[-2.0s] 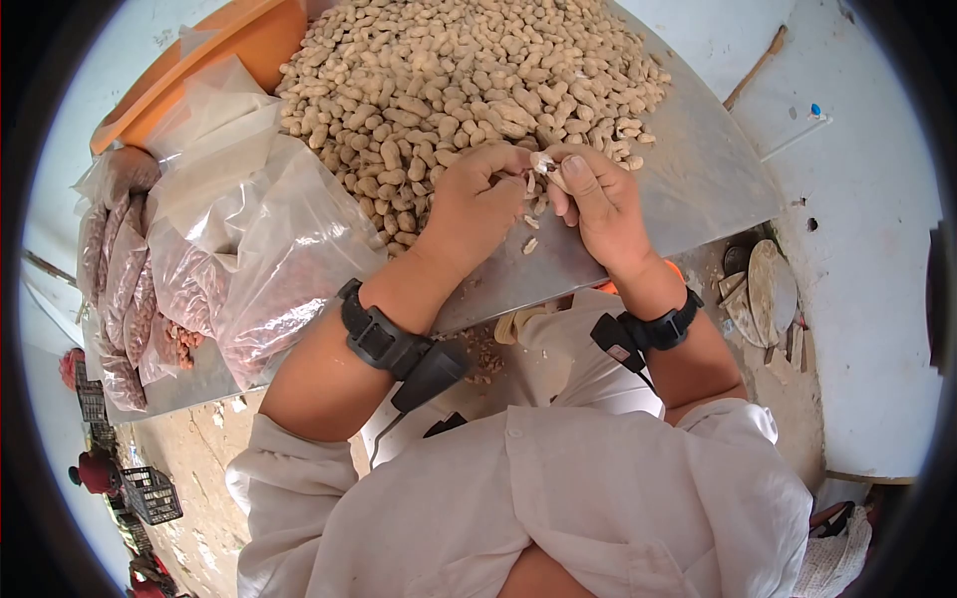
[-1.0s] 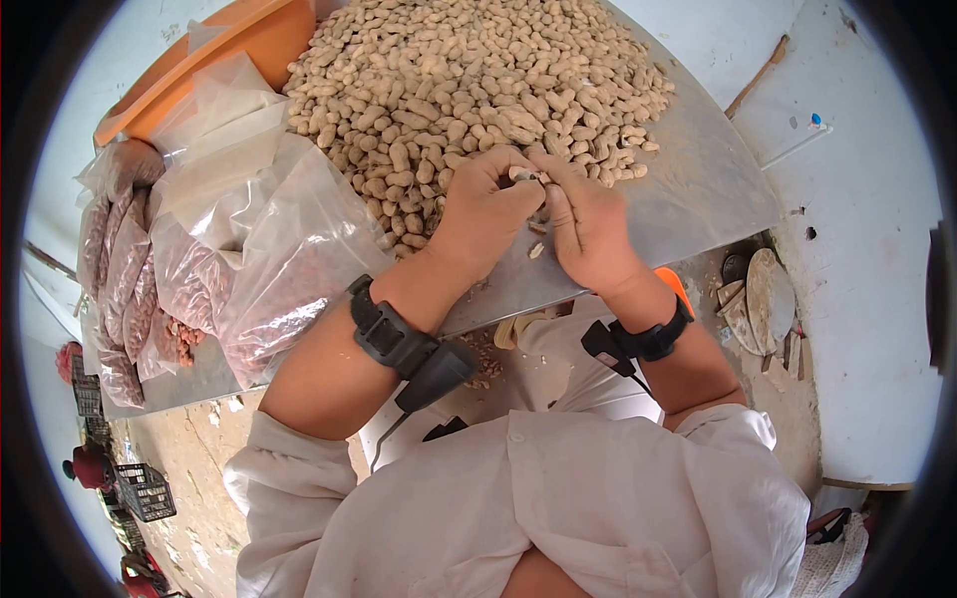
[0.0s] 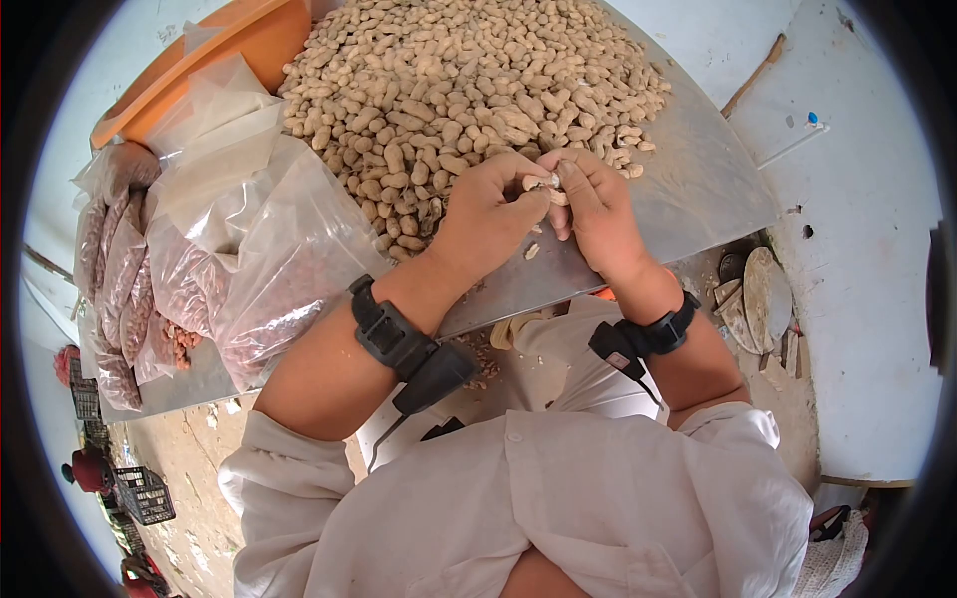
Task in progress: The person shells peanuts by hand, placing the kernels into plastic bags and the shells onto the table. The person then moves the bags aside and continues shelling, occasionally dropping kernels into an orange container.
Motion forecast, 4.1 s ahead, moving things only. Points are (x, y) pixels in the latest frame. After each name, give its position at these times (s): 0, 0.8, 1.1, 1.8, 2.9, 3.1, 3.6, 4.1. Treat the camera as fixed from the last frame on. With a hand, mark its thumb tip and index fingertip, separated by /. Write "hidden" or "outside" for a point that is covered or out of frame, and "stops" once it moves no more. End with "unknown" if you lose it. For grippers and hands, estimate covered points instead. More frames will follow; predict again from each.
cracked peanut pod: (546, 185) (540, 176) (539, 176) (545, 166) (561, 152) (573, 146) (574, 139) (557, 143)
tan peanut pod: hidden hidden hidden hidden (546, 213) (543, 192) (541, 178) (539, 194)
left hand: (552, 191)/(559, 187) (549, 182)/(551, 192) (549, 194)/(548, 196) (550, 198)/(547, 193) (550, 196)/(520, 212) (536, 173)/(512, 195) (526, 158)/(520, 193) (536, 168)/(520, 198)
right hand: (560, 168)/(539, 175) (563, 172)/(545, 173) (547, 178)/(532, 178) (556, 162)/(555, 183) (574, 149)/(563, 174) (577, 148)/(567, 163) (574, 148)/(568, 152) (559, 156)/(563, 158)

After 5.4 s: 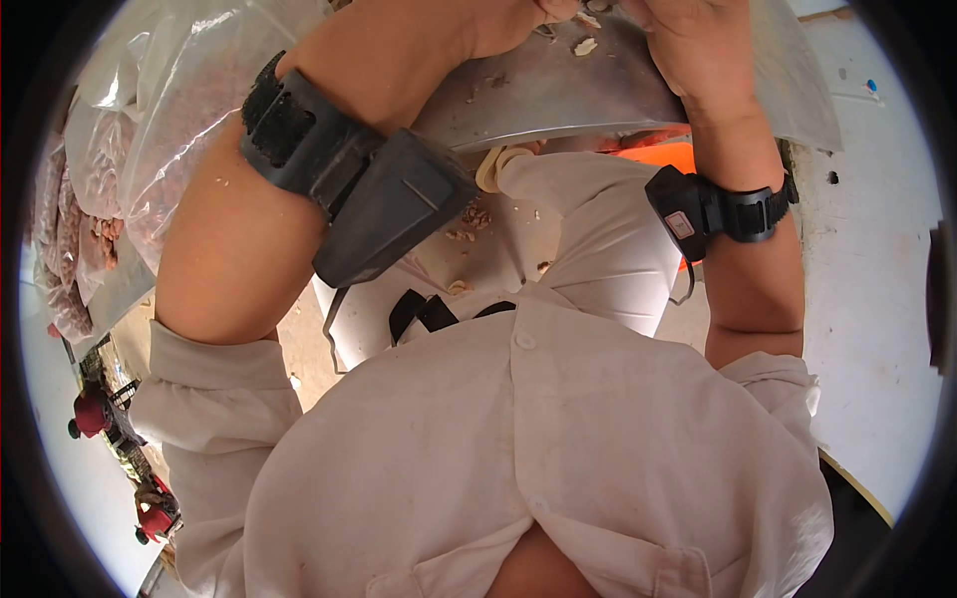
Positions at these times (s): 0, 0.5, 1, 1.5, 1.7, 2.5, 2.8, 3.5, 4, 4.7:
bunch of empty peanut shell scraps: (585, 33) (585, 33) (585, 33) (585, 33) (585, 33) (569, 7) (572, 8) (556, 25) (675, 81) (758, 214)
right hand: outside outside (823, 174)/(814, 161) (785, 183)/(789, 162) (678, 104)/(678, 57) (601, 32)/(596, 17) (598, 40)/(590, 13) (550, 46)/(546, 20) (705, 89)/(697, 73) (736, 246)/(743, 230)

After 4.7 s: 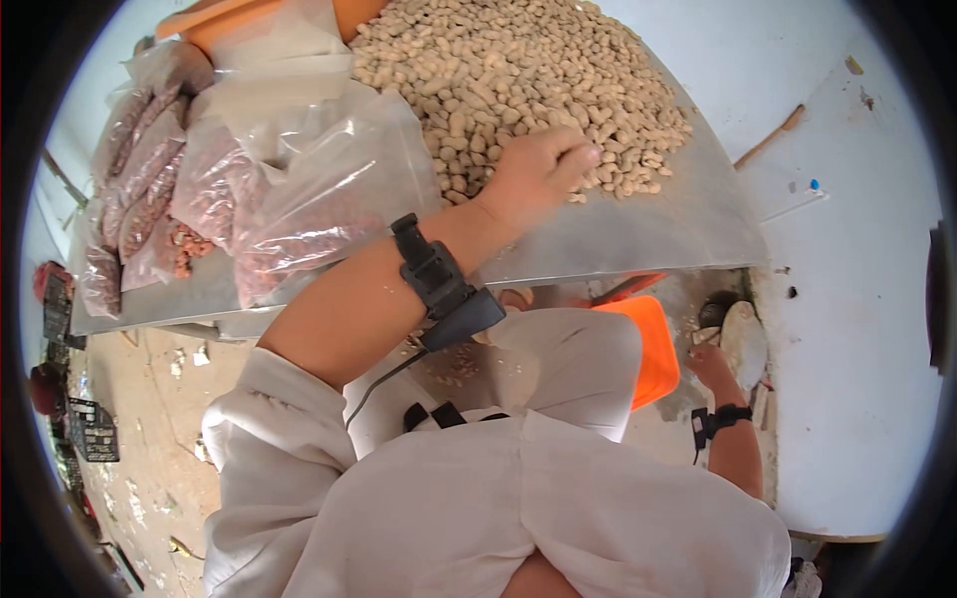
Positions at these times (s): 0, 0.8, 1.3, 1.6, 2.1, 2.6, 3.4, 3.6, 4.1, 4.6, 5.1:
clear plastic bag partly filled with peanut kernels: (329, 202) (329, 208) (187, 152) (191, 155) (127, 198) (233, 245) (312, 190) (297, 197) (287, 177) (291, 163) (281, 171)
left hand: (595, 154)/(583, 167) (376, 179)/(366, 171) (125, 74)/(119, 94) (139, 77)/(132, 86) (82, 119)/(78, 122) (253, 157)/(254, 141) (344, 77)/(350, 56) (291, 120)/(288, 81) (277, 303)/(292, 291) (241, 283)/(251, 275) (266, 312)/(280, 292)
right hand: (686, 366)/(692, 353) (667, 377)/(670, 368) (666, 373)/(667, 365) (667, 370)/(668, 364) (668, 375)/(668, 370) (667, 380)/(667, 374) (663, 388)/(663, 385) (661, 386)/(659, 385) (546, 306)/(534, 288) (590, 229)/(596, 199) (604, 219)/(615, 185)

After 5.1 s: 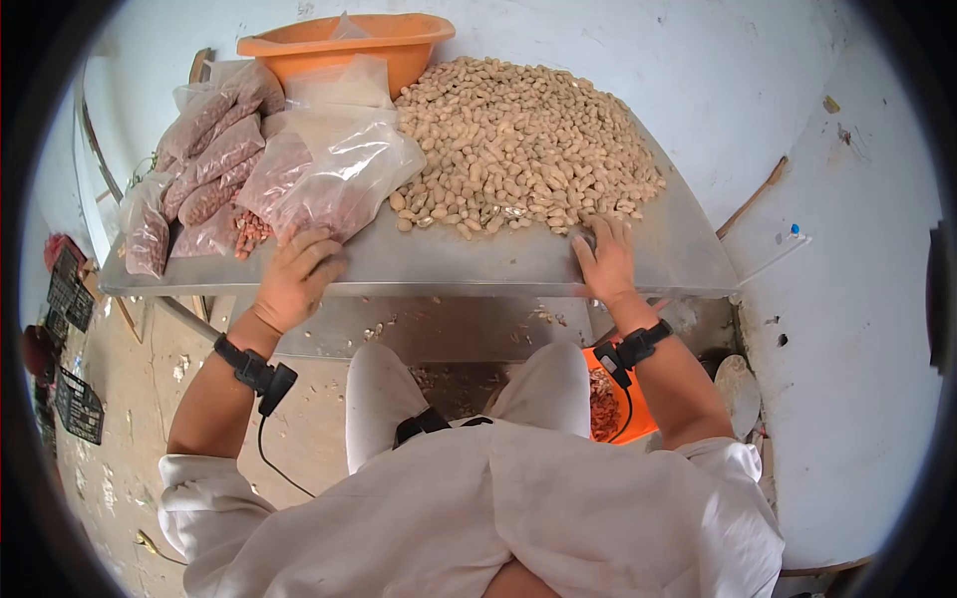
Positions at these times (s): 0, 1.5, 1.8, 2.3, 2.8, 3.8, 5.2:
tan peanut pod: hidden (542, 156) (540, 151) (529, 137) (529, 148) (531, 145) hidden
left hand: (322, 278)/(338, 263) (544, 155)/(549, 159) (533, 148)/(538, 154) (524, 133)/(532, 134) (528, 152)/(533, 158) (529, 152)/(531, 145) (542, 156)/(549, 144)
right hand: (579, 243)/(588, 218) (548, 159)/(534, 147) (549, 152)/(541, 140) (535, 137)/(525, 123) (527, 148)/(515, 146) (539, 145)/(539, 144) (540, 142)/(532, 150)

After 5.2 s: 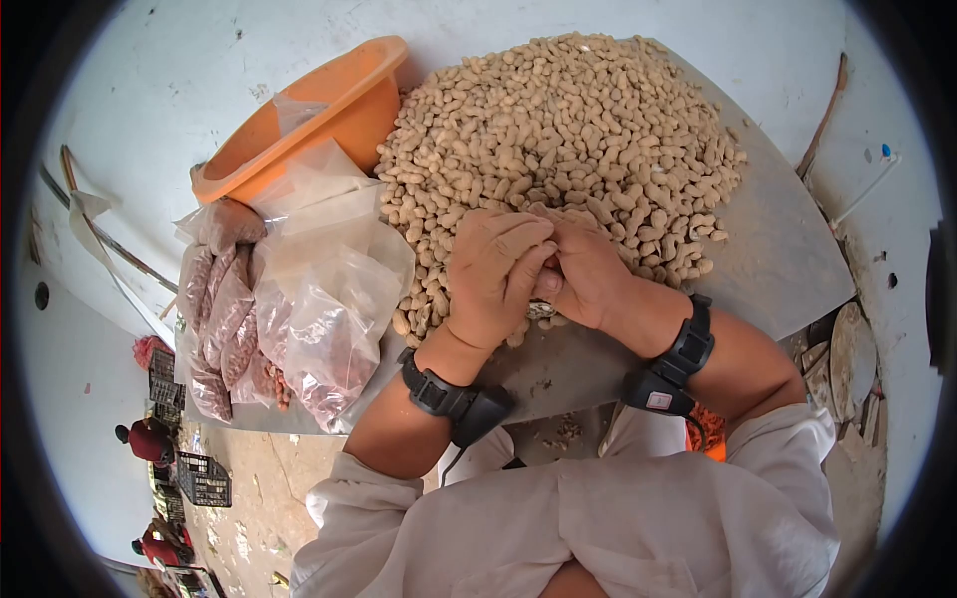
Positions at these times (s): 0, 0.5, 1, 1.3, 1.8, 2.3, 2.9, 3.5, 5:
tan peanut pod: hidden (519, 211) (523, 227) (556, 311) (560, 328) (565, 345) stops
tan peanut pod: hidden hidden hidden hidden (569, 207) (548, 191) (525, 217) (528, 228) (548, 221)
left hand: (540, 242)/(542, 225) (520, 234)/(519, 215) (520, 238)/(520, 224) (564, 297)/(567, 288) (577, 337)/(573, 330) (551, 259)/(548, 256) (531, 237)/(533, 218) (537, 241)/(544, 248) (540, 237)/(537, 204)
right hand: (537, 209)/(527, 230) (522, 222)/(515, 235) (533, 208)/(529, 219) (582, 155)/(567, 170) (575, 210)/(582, 203) (554, 197)/(556, 195) (530, 219)/(528, 228) (532, 228)/(528, 230) (552, 207)/(532, 206)

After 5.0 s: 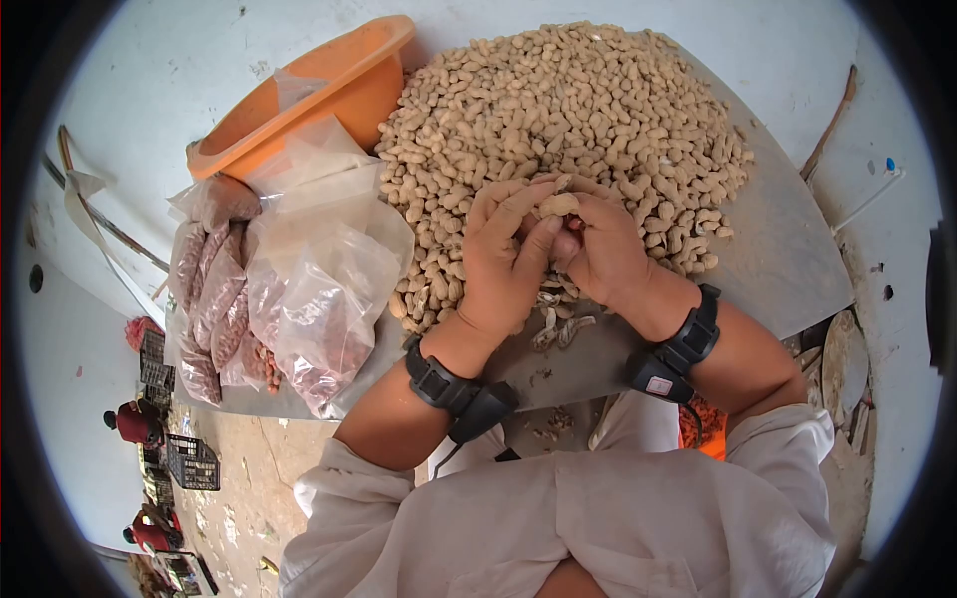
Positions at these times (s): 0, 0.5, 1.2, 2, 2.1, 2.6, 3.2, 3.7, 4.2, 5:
tan peanut pod: (558, 205) (559, 233) (550, 232) hidden hidden hidden hidden hidden hidden hidden
tan peanut pod: hidden hidden hidden (533, 197) (530, 197) (527, 204) (528, 218) (528, 209) (528, 215) (524, 208)
left hand: (549, 221)/(548, 186) (555, 247)/(565, 224) (547, 225)/(548, 206) (529, 211)/(528, 187) (528, 208)/(528, 186) (516, 199)/(526, 188) (530, 217)/(547, 222) (522, 204)/(543, 219) (533, 212)/(543, 222) (534, 219)/(535, 198)
right hand: (562, 191)/(542, 189) (592, 166)/(566, 154) (568, 215)/(577, 203) (551, 190)/(537, 182) (549, 193)/(536, 188) (533, 211)/(529, 201) (526, 224)/(516, 210) (535, 213)/(509, 195) (542, 232)/(507, 201) (548, 202)/(521, 184)

